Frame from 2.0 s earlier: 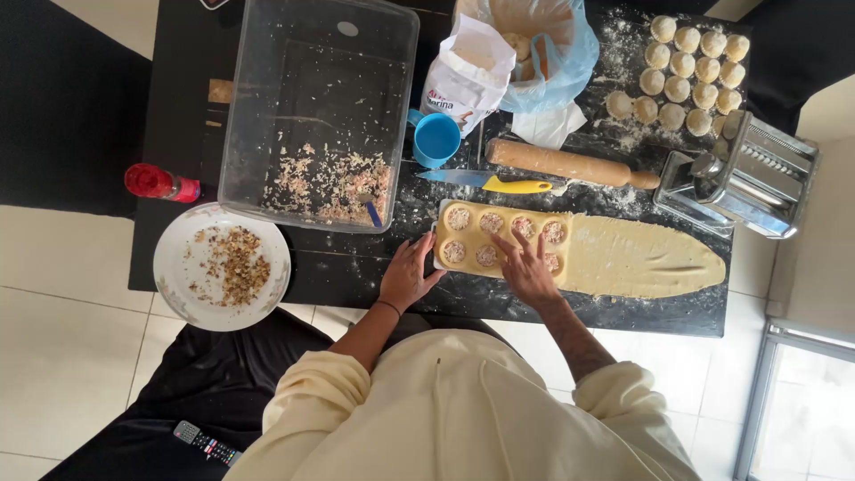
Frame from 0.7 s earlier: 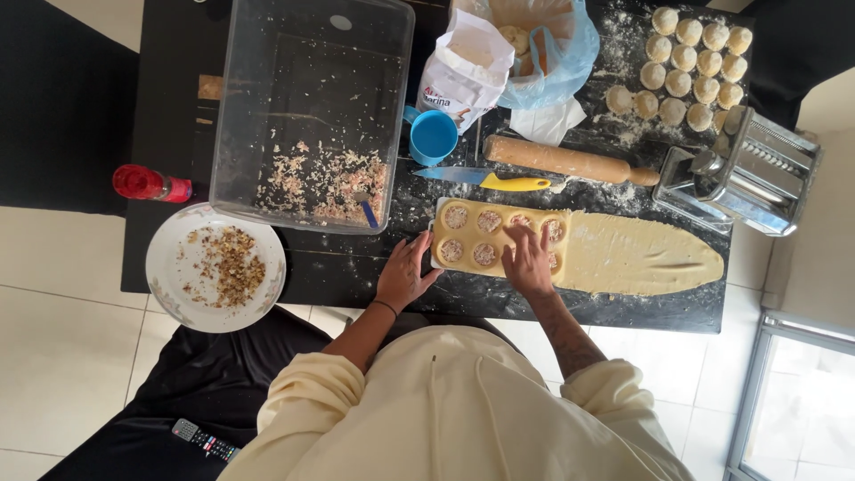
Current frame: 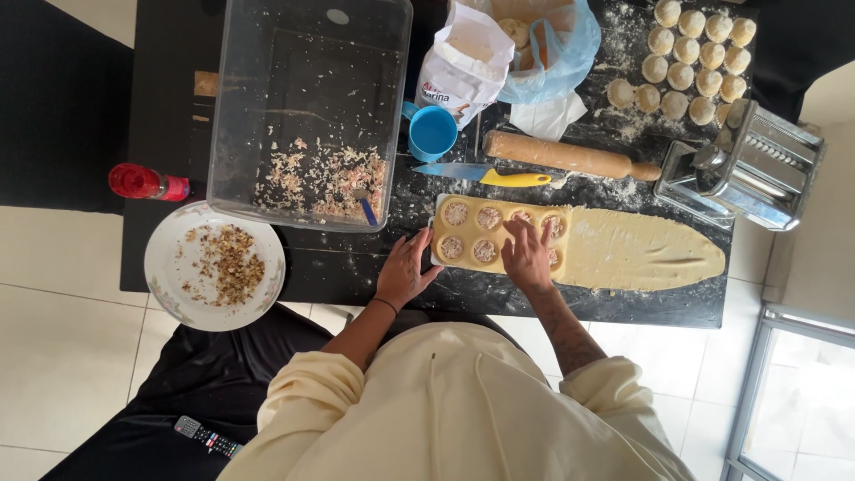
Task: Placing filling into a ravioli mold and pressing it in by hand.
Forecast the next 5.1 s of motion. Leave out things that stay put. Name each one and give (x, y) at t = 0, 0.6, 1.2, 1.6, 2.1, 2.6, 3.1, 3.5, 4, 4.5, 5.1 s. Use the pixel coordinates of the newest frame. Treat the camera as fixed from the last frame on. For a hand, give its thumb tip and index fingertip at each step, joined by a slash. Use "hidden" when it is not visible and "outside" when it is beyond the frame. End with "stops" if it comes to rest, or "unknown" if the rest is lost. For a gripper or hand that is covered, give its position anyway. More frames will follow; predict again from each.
right hand: (508, 238)/(508, 224) (425, 162)/(431, 132) (508, 199)/(498, 178) (512, 228)/(492, 200) (510, 245)/(500, 217) (506, 243)/(506, 222) (508, 245)/(501, 227) (480, 249)/(477, 226) (482, 200)/(484, 181) (422, 161)/(427, 132) (434, 165)/(434, 141)

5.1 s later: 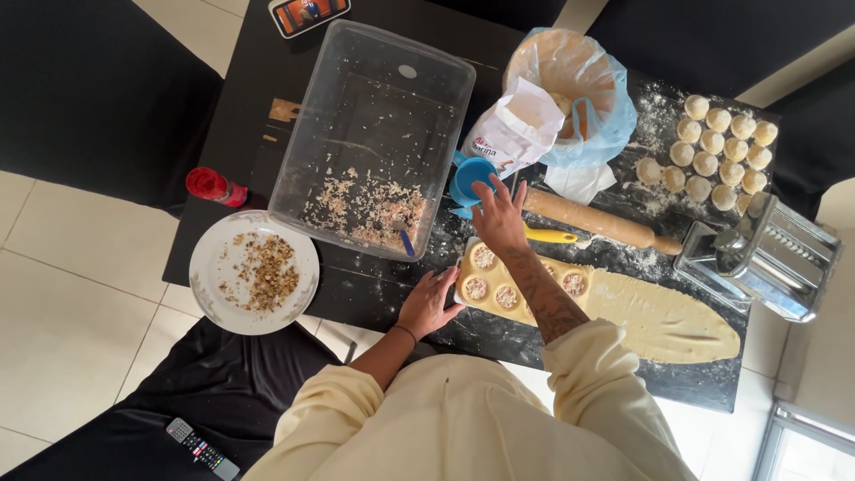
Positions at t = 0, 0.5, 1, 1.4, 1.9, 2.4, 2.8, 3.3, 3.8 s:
right hand: (473, 208)/(477, 187) (481, 210)/(492, 188) (532, 275)/(542, 251) (506, 276)/(510, 255) (502, 278)/(506, 257) (507, 274)/(507, 261) (528, 280)/(526, 259) (525, 272)/(531, 258) (457, 196)/(467, 167)

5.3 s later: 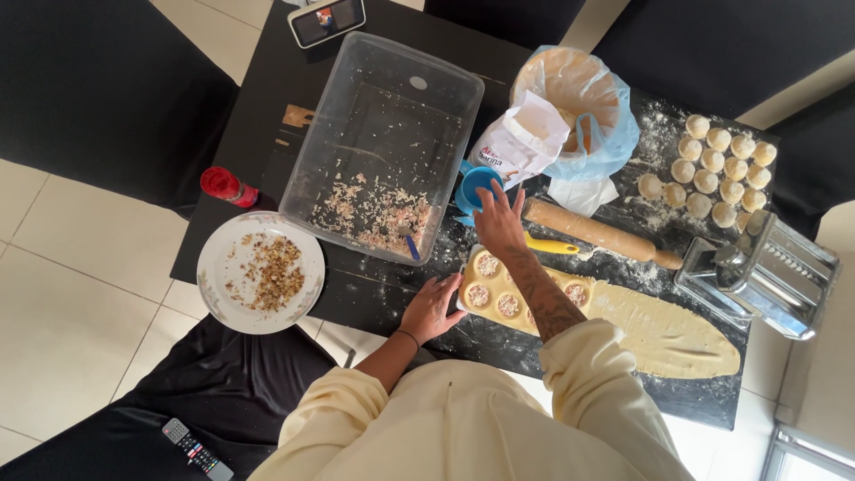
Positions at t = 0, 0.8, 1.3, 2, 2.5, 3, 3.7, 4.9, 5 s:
right hand: (475, 214)/(479, 194) (478, 212)/(478, 194) (533, 304)/(520, 287) (533, 325)/(519, 300) (520, 345)/(514, 319) (503, 315)/(502, 292) (468, 214)/(473, 191) (509, 321)/(512, 298) (504, 320)/(506, 297)

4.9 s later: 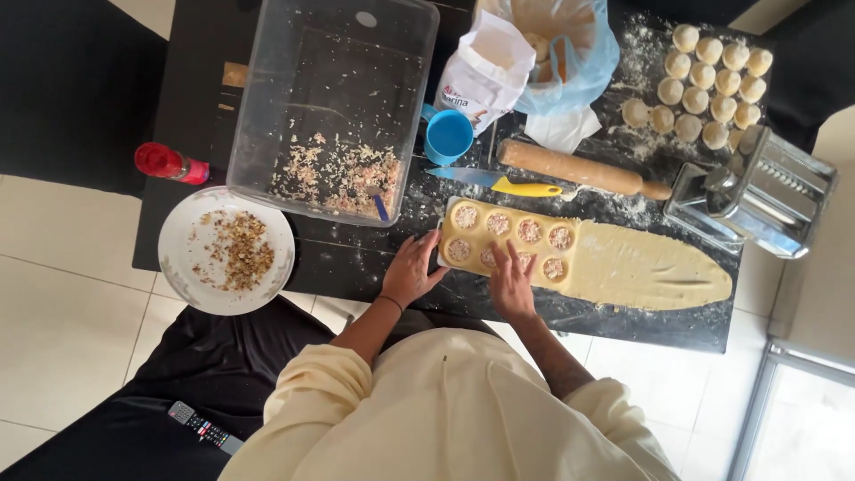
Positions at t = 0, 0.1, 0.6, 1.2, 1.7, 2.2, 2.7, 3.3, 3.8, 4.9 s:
right hand: (493, 274)/(495, 251) (488, 274)/(488, 250) (484, 273)/(484, 257) (500, 295)/(497, 277) (496, 297)/(491, 272) (474, 284)/(481, 255) (474, 290)/(481, 259) (477, 287)/(478, 260) (466, 283)/(474, 251) (494, 262)/(496, 260)

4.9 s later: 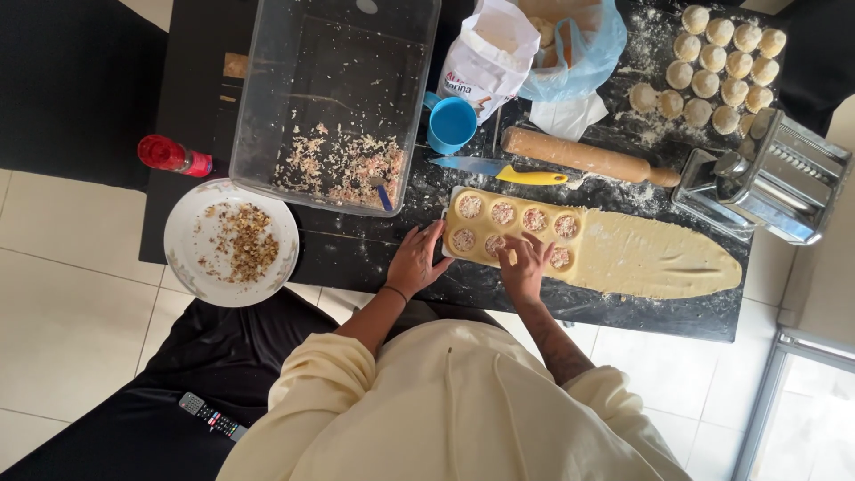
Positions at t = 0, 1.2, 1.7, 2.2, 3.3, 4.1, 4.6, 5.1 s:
right hand: (499, 250)/(502, 248) (445, 161)/(448, 124) (440, 145)/(437, 122) (440, 146)/(441, 120) (487, 200)/(483, 180) (489, 279)/(492, 250) (503, 282)/(502, 264) (506, 282)/(502, 261)

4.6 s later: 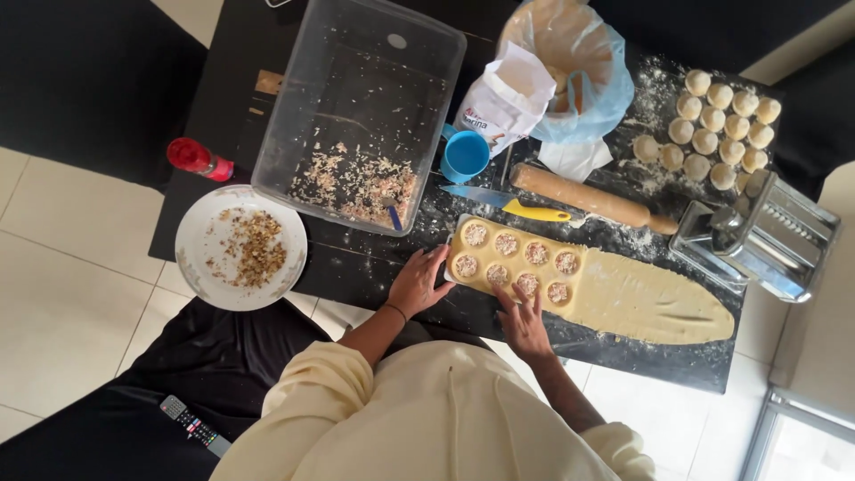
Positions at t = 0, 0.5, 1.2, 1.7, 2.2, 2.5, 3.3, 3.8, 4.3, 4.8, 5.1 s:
right hand: (500, 314)/(501, 296) (503, 314)/(501, 293) (492, 314)/(493, 289) (497, 315)/(500, 292) (494, 308)/(500, 285) (493, 307)/(497, 285) (490, 309)/(496, 288) (495, 302)/(501, 281) (496, 302)/(504, 281) (501, 301)/(510, 279) (502, 300)/(511, 280)

